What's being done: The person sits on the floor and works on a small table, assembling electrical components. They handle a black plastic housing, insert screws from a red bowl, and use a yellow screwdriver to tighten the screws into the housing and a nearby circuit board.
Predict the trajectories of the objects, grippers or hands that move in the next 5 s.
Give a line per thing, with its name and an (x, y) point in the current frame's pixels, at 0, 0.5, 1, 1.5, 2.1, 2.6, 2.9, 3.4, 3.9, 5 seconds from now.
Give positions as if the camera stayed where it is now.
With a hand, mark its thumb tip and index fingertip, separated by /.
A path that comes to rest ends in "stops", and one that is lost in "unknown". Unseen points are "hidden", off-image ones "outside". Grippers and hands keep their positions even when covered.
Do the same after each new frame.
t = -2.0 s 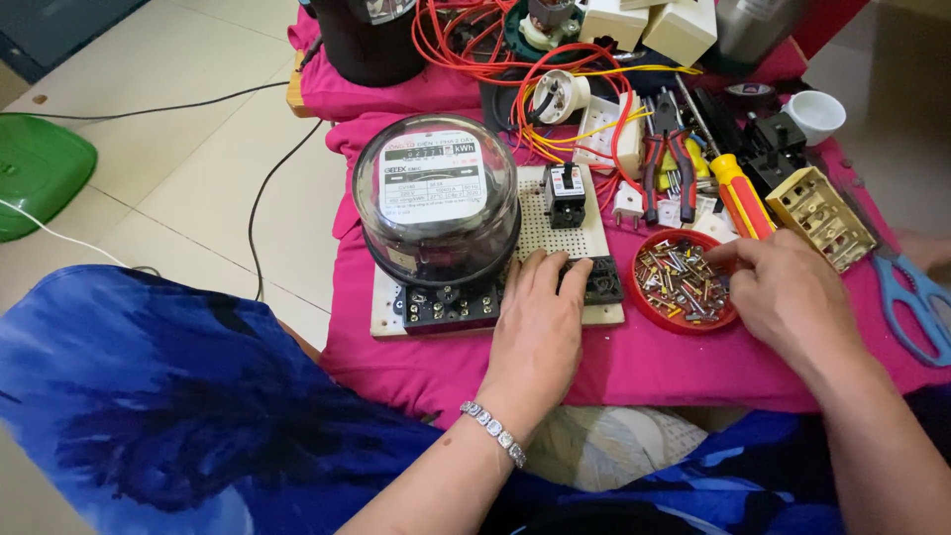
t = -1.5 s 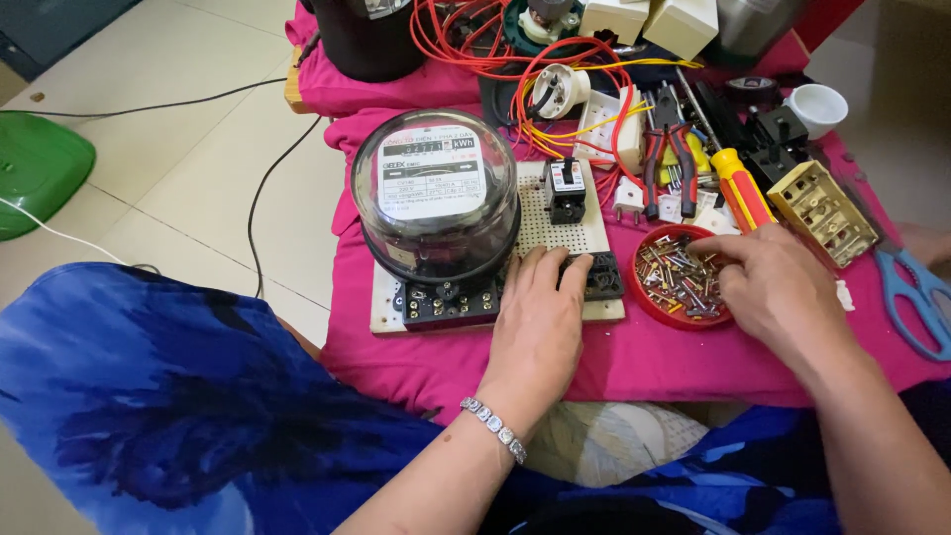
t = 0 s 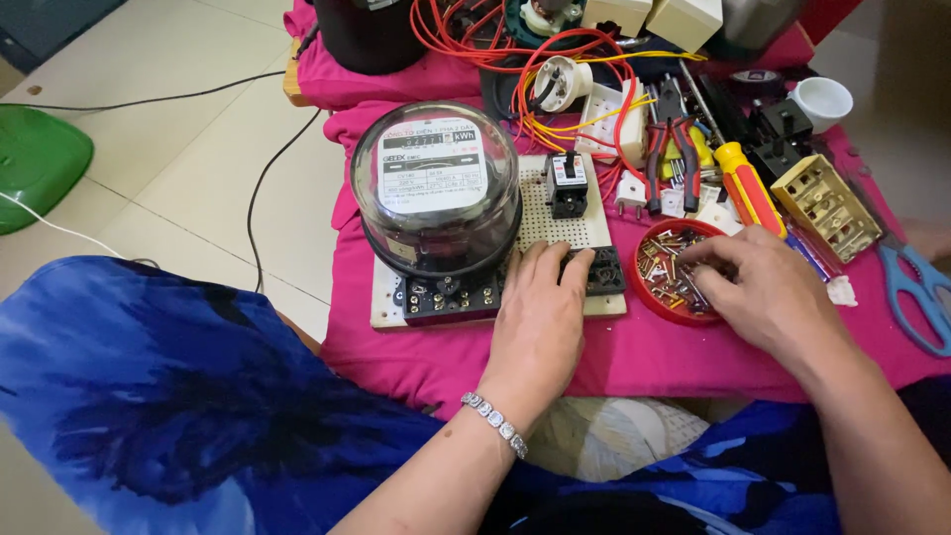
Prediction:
small metal screw: hidden hidden hidden (662, 269) (617, 241) (607, 240) (606, 246) stops
right hand: (701, 276)/(689, 265) (675, 280)/(678, 276) (692, 266)/(699, 266) (671, 282)/(674, 276) (633, 251)/(623, 237) (620, 251)/(607, 237) (625, 256)/(609, 242) (629, 257)/(613, 243) (622, 258)/(614, 247) (620, 252)/(612, 243)

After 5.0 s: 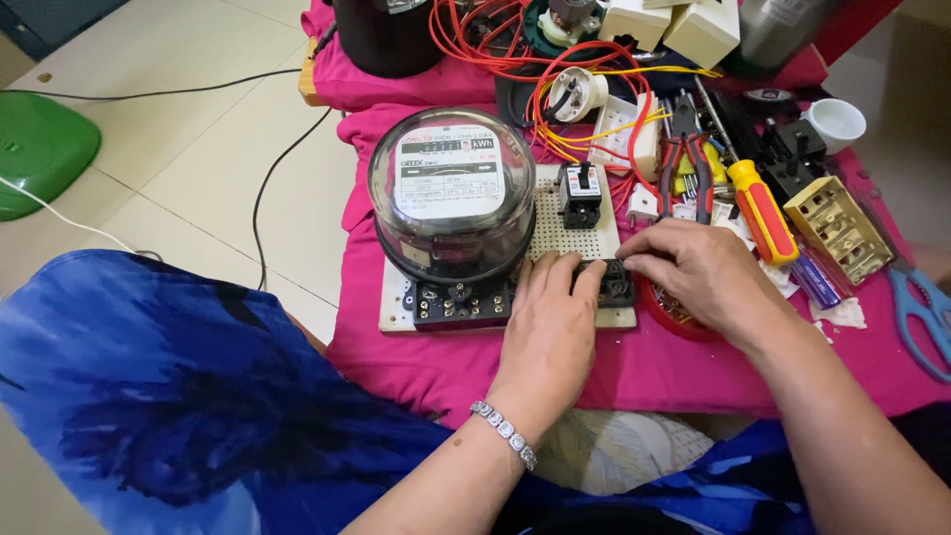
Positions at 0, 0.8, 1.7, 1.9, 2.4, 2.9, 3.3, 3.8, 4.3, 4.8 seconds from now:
left hand: (593, 302)/(595, 262) (592, 301)/(594, 261) (589, 302)/(597, 259) (588, 303)/(598, 259) (587, 305)/(599, 257) (594, 305)/(600, 259) (652, 391)/(651, 298) (625, 349)/(638, 277) (595, 301)/(597, 255) (588, 303)/(588, 250)
right hand: (635, 266)/(627, 255) (633, 267)/(630, 255) (648, 262)/(630, 247) (636, 267)/(623, 256) (634, 259)/(625, 251) (634, 260)/(636, 253) (635, 267)/(636, 265) (633, 263)/(628, 259) (660, 286)/(627, 254) (627, 313)/(620, 265)

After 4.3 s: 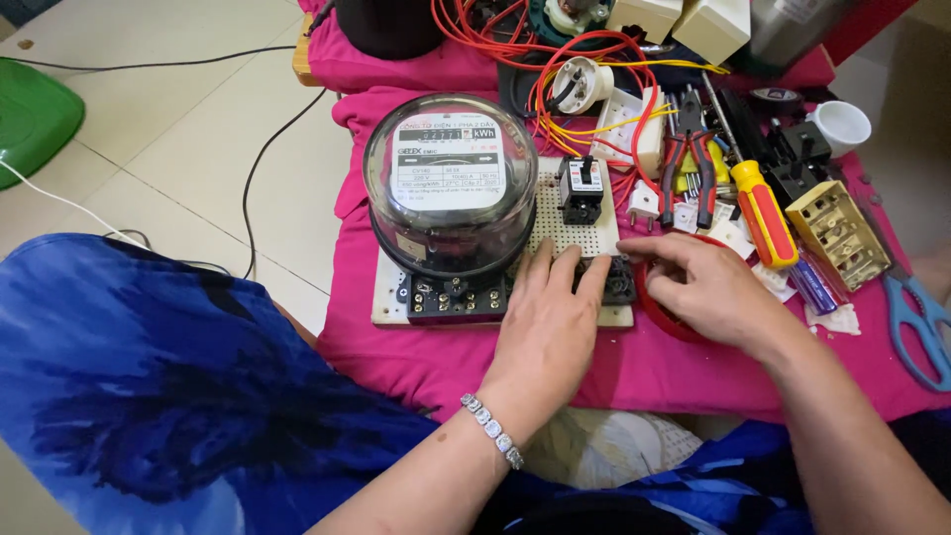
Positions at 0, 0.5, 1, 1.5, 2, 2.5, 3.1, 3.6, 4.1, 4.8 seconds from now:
left hand: (594, 299)/(598, 252) (587, 300)/(589, 246) (615, 355)/(615, 280) (612, 356)/(614, 284) (617, 361)/(617, 285) (625, 370)/(614, 288) (623, 368)/(617, 288) stops
right hand: (659, 285)/(626, 251) (625, 311)/(619, 262) (636, 302)/(620, 258) (631, 304)/(621, 256) (639, 309)/(621, 258) (637, 266)/(638, 262) (629, 258)/(636, 262) (670, 247)/(673, 251) (665, 264)/(662, 263) (758, 231)/(762, 227)

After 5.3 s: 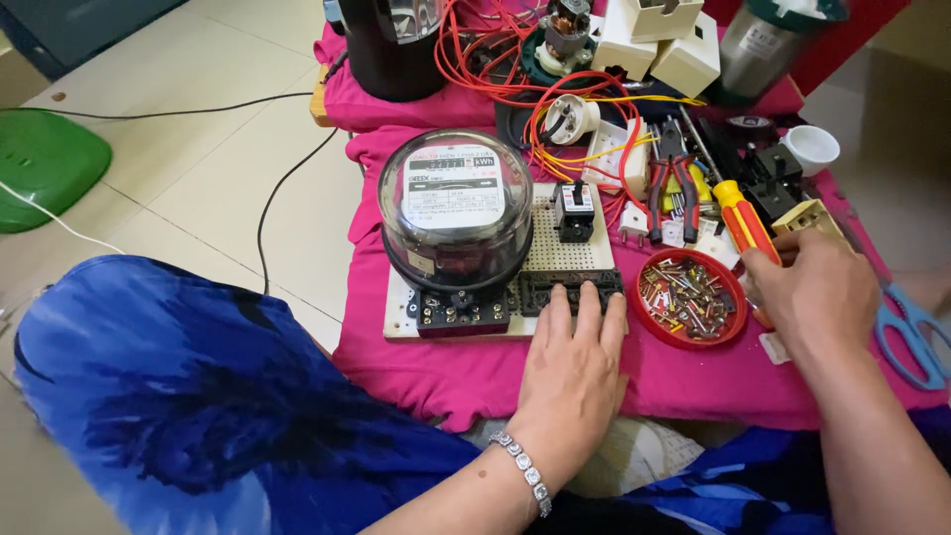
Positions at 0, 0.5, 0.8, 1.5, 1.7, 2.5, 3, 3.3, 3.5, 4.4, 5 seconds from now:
yellow and red screwdriver: (730, 198) (742, 183) (751, 185) (802, 224) (802, 222) (696, 199) (690, 188) (764, 107) (726, 126) (701, 133) (686, 136)
right hand: (754, 255)/(776, 255) (803, 214)/(806, 201) (777, 225)/(808, 212) outside/(901, 232) outside/(934, 202) (758, 155)/(774, 153) (636, 208)/(631, 200) (719, 155)/(727, 146) (682, 174)/(692, 159) (654, 206)/(647, 174) (634, 203)/(655, 204)

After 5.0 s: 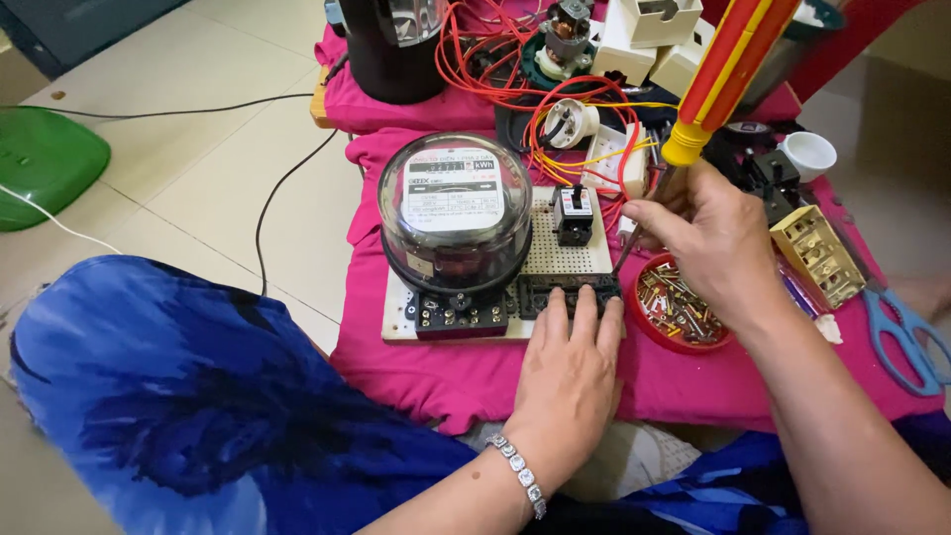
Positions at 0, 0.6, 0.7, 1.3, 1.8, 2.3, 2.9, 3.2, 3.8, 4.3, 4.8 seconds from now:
yellow and red screwdriver: (685, 143) (693, 153) (693, 150) (686, 149) (700, 144) (773, 103) (712, 168) (713, 170) (718, 178) stops
left hand: (604, 362)/(609, 296) (605, 359)/(609, 296) (605, 358)/(610, 295) (605, 360)/(610, 295) (603, 361)/(610, 296) (603, 364)/(612, 295) (615, 357)/(615, 296) (617, 359)/(617, 306) (618, 361)/(623, 312) (636, 394)/(644, 344) (633, 393)/(640, 341)
right hand: (633, 209)/(653, 210) (636, 228)/(638, 222) (637, 225)/(638, 212) (640, 238)/(630, 221) (628, 233)/(634, 198) (673, 191)/(697, 202) (735, 229)/(750, 221) (733, 230)/(744, 218) (740, 243)/(751, 220) (745, 287)/(738, 277) (708, 327)/(699, 323)

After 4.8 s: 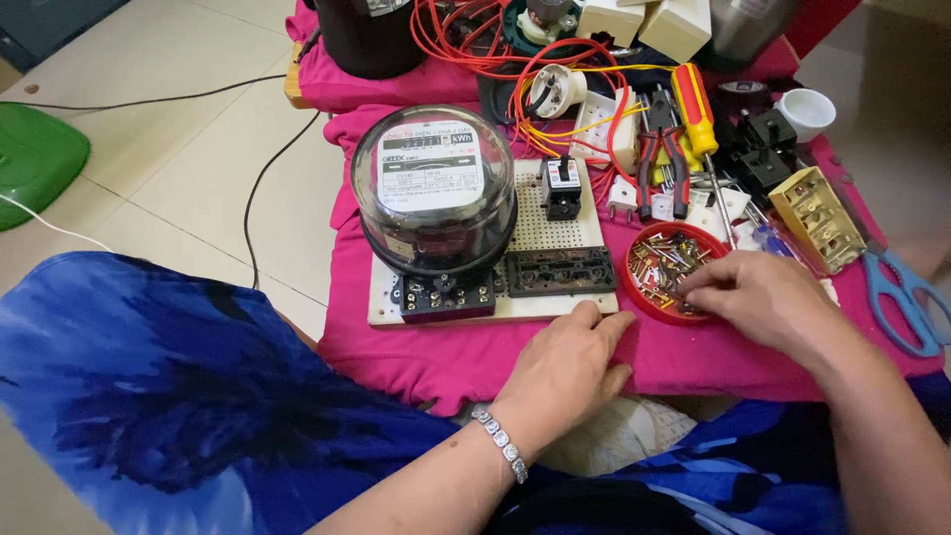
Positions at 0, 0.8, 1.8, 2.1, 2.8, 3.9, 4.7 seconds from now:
small metal screw: (682, 297) (699, 293) (509, 281) (508, 284) hidden hidden (504, 286)
left hand: (619, 368)/(626, 315) (614, 375)/(622, 324) (613, 383)/(593, 370) (614, 384)/(596, 368) (611, 387)/(597, 361) (554, 366)/(538, 352) (562, 369)/(497, 303)
right hand: (697, 299)/(688, 295) (703, 289)/(713, 296) (521, 282)/(518, 274) (517, 289)/(518, 280) (524, 293)/(508, 274) (522, 296)/(519, 287) (522, 287)/(515, 281)

